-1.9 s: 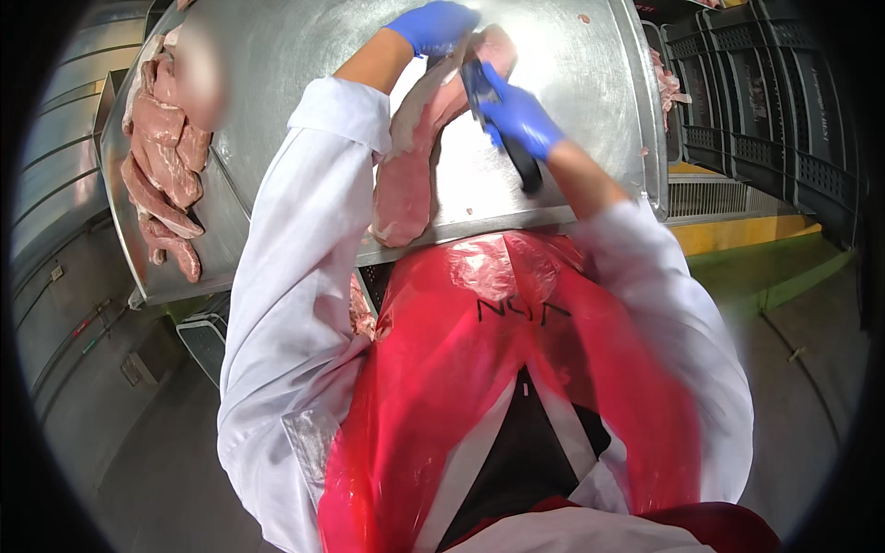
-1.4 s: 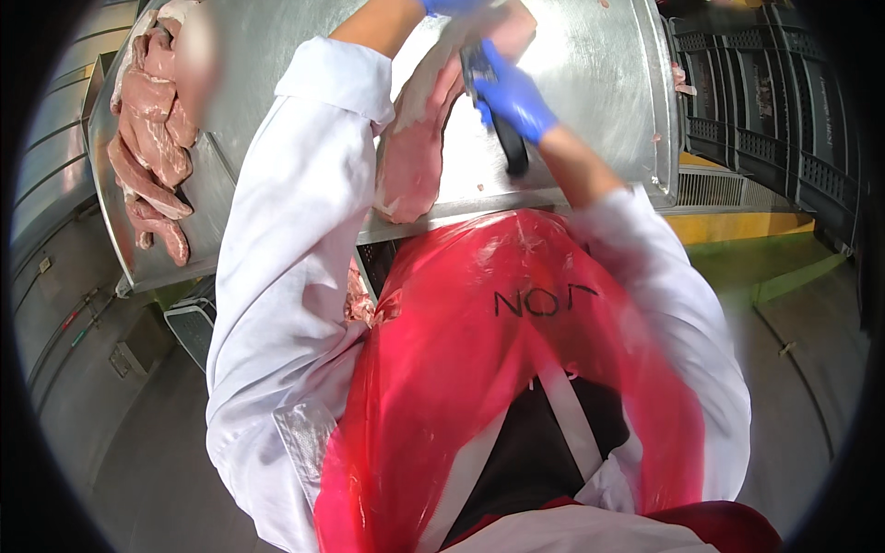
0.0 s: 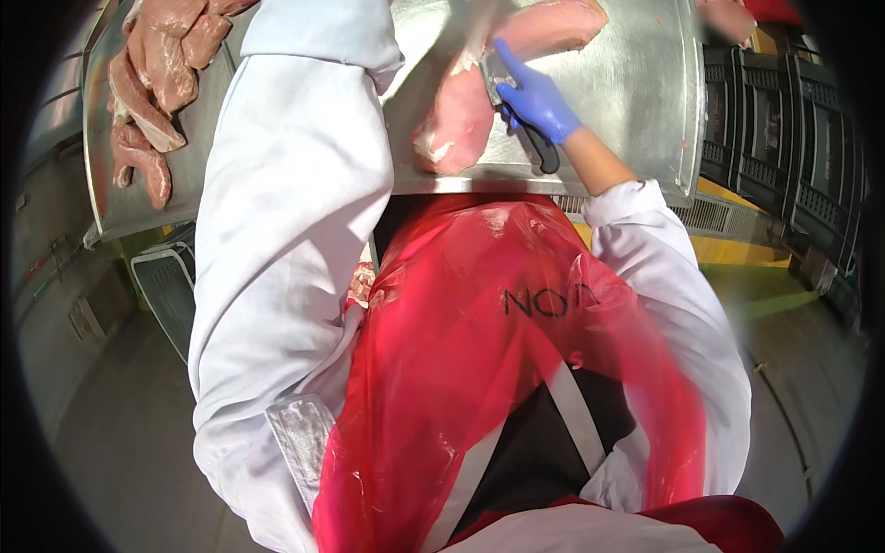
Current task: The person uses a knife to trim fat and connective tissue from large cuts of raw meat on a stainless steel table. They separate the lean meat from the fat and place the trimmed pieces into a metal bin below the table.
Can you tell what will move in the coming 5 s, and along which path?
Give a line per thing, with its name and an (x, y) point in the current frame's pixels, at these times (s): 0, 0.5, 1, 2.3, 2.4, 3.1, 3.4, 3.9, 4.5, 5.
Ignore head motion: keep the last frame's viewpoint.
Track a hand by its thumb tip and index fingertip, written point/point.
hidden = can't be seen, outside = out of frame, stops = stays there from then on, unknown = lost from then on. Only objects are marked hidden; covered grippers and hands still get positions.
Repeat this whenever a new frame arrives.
large knife with black handle: (507, 104) (505, 142) (454, 111) (505, 157) (471, 137) (446, 210) (471, 124) (597, 21) (602, 28) (587, 16)
long pink pork loin: (477, 69) (485, 56) (485, 56) (478, 64) (484, 56) (468, 84) (479, 70) (517, 63) (566, 62) (570, 68)
long thin strip of fat: (477, 28) (438, 30) (209, 220) hidden hidden hidden hidden hidden hidden hidden
small scrap of fat: hidden hidden hidden (417, 123) (418, 123) (368, 148) (295, 206) hidden hidden hidden
left hand: outside outside (159, 331)/(143, 323) (418, 114)/(407, 115) (417, 111)/(411, 116) (359, 144)/(360, 149) (294, 211)/(287, 213) (507, 88)/(484, 64) (571, 22)/(557, 19) (564, 19)/(558, 21)
right hand: (506, 101)/(504, 56) (507, 138)/(493, 94) (459, 122)/(445, 84) (503, 173)/(519, 124) (471, 148)/(481, 100) (452, 225)/(443, 175) (478, 133)/(477, 84) (590, 20)/(598, 20) (597, 29)/(598, 26) (595, 28)/outside

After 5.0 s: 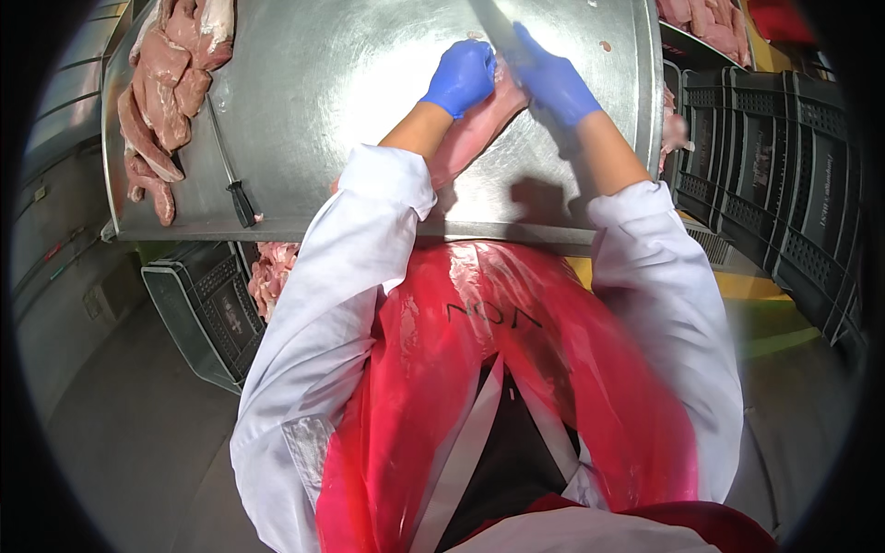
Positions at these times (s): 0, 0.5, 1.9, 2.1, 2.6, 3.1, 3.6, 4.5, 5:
large knife with black handle: (517, 55) (517, 106) (506, 167) (496, 163) (524, 147) (492, 161) (469, 199) (479, 156) (475, 171)
long pink pork loin: (470, 127) (469, 126) (449, 145) (456, 144) (464, 138) (456, 149) (426, 166) (430, 155) (388, 112)
thin sinew trimming: hidden (491, 69) (459, 82) (469, 80) (397, 88) (414, 78) hidden hidden hidden
left hand: (491, 63)/(485, 66) (486, 54)/(481, 53) (460, 64)/(456, 66) (463, 56)/(458, 57) (444, 117)/(451, 108) (466, 119)/(469, 117) (431, 146)/(425, 144) (294, 286)/(281, 267) (398, 120)/(383, 82)
right hand: (524, 70)/(526, 32) (530, 118)/(523, 75) (503, 166)/(501, 121) (489, 167)/(495, 119) (515, 163)/(538, 117) (484, 159)/(494, 113) (455, 205)/(467, 155) (486, 187)/(493, 135) (496, 214)/(489, 164)

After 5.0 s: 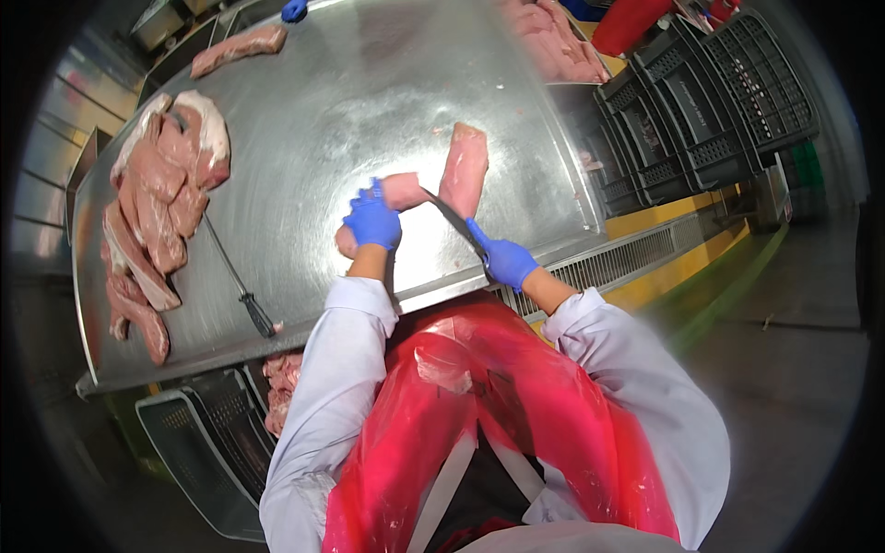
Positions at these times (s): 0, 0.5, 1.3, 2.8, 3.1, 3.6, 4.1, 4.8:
large knife with black handle: (465, 229) (583, 222) (590, 199) (513, 185) (504, 178) (487, 178) (486, 185) (395, 115)
long pink pork loin: (383, 205) (459, 90) hidden hidden hidden hidden hidden hidden
cut half of pork loin: (463, 170) (463, 170) (494, 154) hidden hidden hidden hidden hidden
pork loin with white fat cap: (209, 134) (209, 134) (209, 134) (207, 135) (253, 130) (344, 160) (381, 155) (373, 157)
left hand: (390, 213)/(371, 184) (458, 78)/(448, 77) (489, 145)/(469, 137) (222, 158)/(213, 163) (260, 157)/(274, 139) (357, 149)/(312, 138) (396, 129)/(362, 103) (372, 96)/(357, 75)
right hand: (492, 257)/(473, 219) (589, 255)/(589, 216) (598, 226)/(599, 196) (507, 200)/(511, 177) (504, 199)/(508, 171) (489, 194)/(492, 168) (482, 185)/(481, 178) (384, 83)/(392, 66)

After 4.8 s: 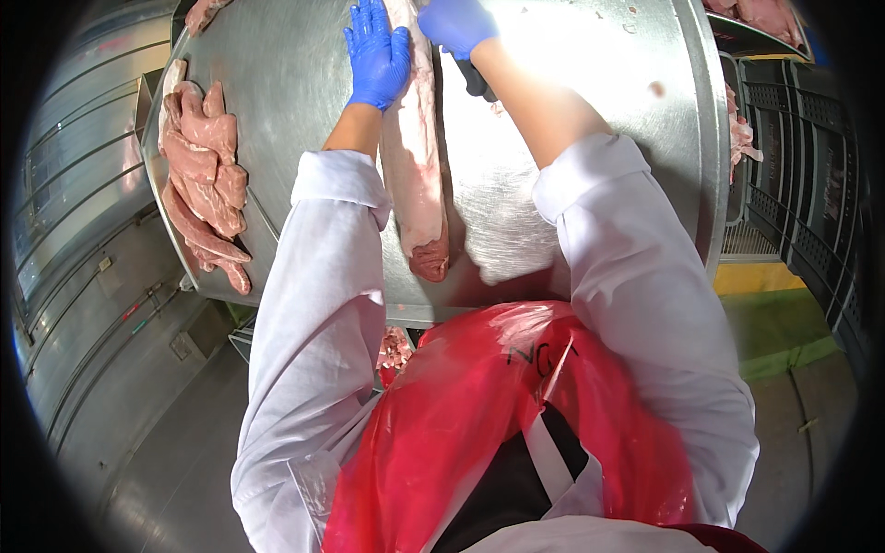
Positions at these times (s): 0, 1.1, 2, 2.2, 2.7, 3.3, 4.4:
large knife with black handle: (454, 48) (464, 135) (461, 140) (470, 173) (520, 327) (655, 275) (430, 191)
pork loin with white fat cap: (415, 131) (415, 135) (424, 181) (424, 174) (424, 161) (386, 219) (384, 210)
ragged strip of red meat: hidden hidden hidden hidden hidden (432, 138) (356, 135)
left hand: (405, 30)/outside (395, 21)/outside (412, 119)/(393, 80) unknown
right hand: (423, 2)/outside (453, 147)/(464, 89) (448, 140)/(457, 80) (458, 174)/(469, 114) (530, 342)/(534, 300) (650, 315)/(674, 263) (422, 192)/(393, 145)

